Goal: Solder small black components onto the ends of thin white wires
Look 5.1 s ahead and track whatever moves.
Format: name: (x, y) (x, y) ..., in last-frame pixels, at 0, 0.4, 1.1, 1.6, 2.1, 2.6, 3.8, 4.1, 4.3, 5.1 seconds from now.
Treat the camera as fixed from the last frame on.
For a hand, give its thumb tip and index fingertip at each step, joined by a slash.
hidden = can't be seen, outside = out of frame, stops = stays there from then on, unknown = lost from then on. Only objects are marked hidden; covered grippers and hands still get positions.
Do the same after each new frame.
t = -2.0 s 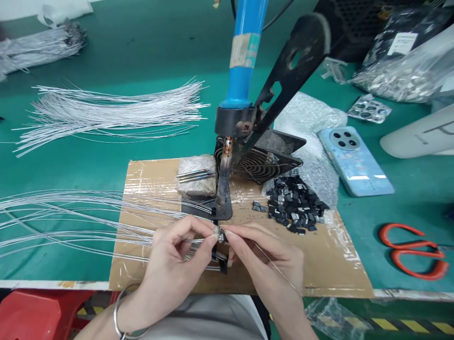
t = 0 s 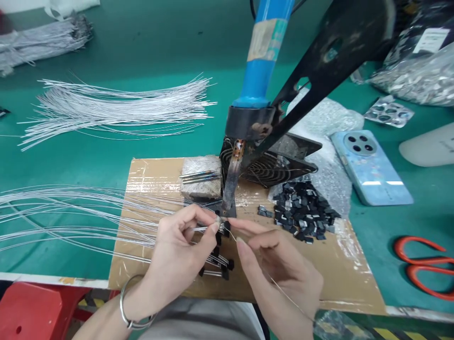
thin silver solder wire: (273, 281) (271, 273) (271, 267) (272, 268) (271, 268) (270, 268) (265, 262) stops
small black component: (224, 224) (223, 216) stops
left hand: (218, 226)/(217, 234) (217, 217)/(216, 225) (217, 215)/(217, 220) (217, 214)/(217, 221) (218, 214)/(217, 221) (217, 213)/(218, 220) (216, 214)/(217, 221) stops
right hand: (241, 241)/(246, 258) (238, 237)/(246, 252) (240, 231)/(248, 249) (239, 233)/(247, 248) (239, 232)/(248, 249) (238, 231)/(246, 247) stops

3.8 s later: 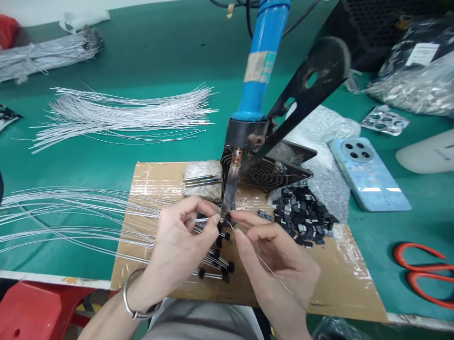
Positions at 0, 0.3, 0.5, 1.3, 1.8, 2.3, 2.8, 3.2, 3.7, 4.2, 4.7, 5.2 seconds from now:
right hand: (237, 234)/(244, 247) (236, 236)/(242, 248) (237, 234)/(242, 247) (237, 234)/(243, 248) (236, 234)/(241, 246) (234, 235)/(240, 245) stops

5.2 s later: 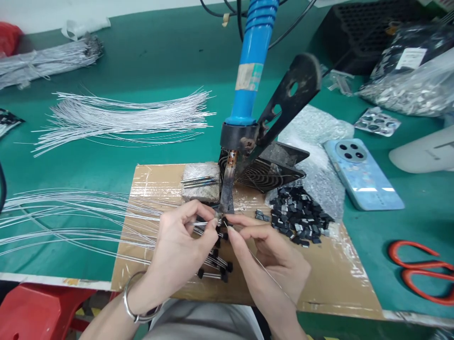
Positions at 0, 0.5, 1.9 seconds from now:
thin silver solder wire: (255, 259) (261, 245) hidden
small black component: (221, 220) (220, 226) (219, 229)
left hand: (214, 223)/(214, 229) (211, 226)/(209, 232) (209, 229)/(210, 239)
right hand: (230, 233)/(235, 244) (274, 234)/(262, 231) unknown

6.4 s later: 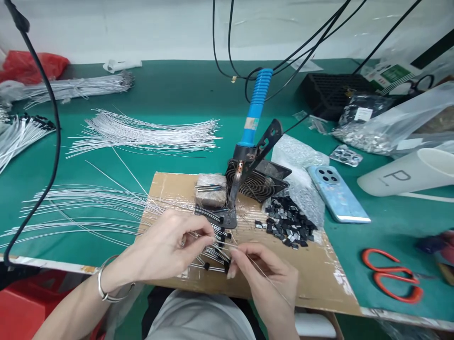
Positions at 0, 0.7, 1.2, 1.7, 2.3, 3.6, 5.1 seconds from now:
thin silver solder wire: (264, 275) (289, 268) (250, 263) (256, 263) hidden hidden hidden
small bunch of thin white wires: (157, 210) (193, 221) (146, 221) (149, 223) (149, 220) (149, 223) (151, 231)
right hand: (233, 248)/(232, 260) (263, 251)/(263, 259) (231, 253)/(231, 261) (234, 247)/(232, 253) (212, 264)/(214, 258) (274, 248)/(248, 250) unknown

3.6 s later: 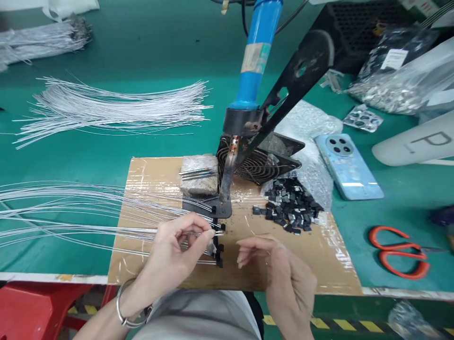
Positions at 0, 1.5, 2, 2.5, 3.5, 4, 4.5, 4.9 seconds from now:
small bunch of thin white wires: (117, 230) (129, 233) (113, 221) (117, 227) (119, 226) (120, 229) stops
left hand: (210, 231)/(211, 240) (221, 248)/(227, 251) (213, 232)/(214, 243) (215, 233)/(212, 244) (215, 236)/(213, 250) (213, 233)/(213, 247) (216, 232)/(213, 245) (216, 230)/(215, 244)

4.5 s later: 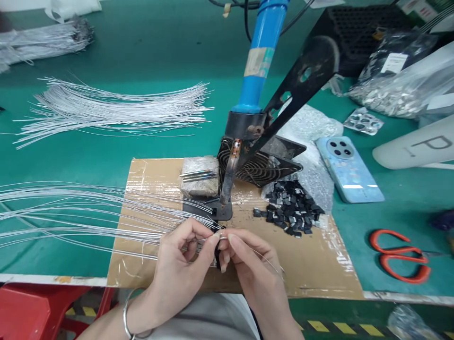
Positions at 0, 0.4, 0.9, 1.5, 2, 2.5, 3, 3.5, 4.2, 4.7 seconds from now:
thin silver solder wire: (264, 259) (264, 258) (264, 260) (266, 260) (268, 256) (264, 261) (292, 258) (288, 258) (275, 264) (272, 269)
small black component: (257, 212) (257, 212) (257, 212) (257, 212) (257, 212) (257, 212) (257, 213) (251, 213) (222, 237) (222, 240)
right hand: (231, 238)/(223, 236) (228, 235)/(222, 238) (227, 242)/(222, 240) (228, 242)/(224, 244) (230, 246)/(227, 250) (229, 242)/(223, 243) (258, 217)/(264, 210) (251, 215)/(257, 212) (238, 235)/(235, 233) (230, 240)/(226, 230)

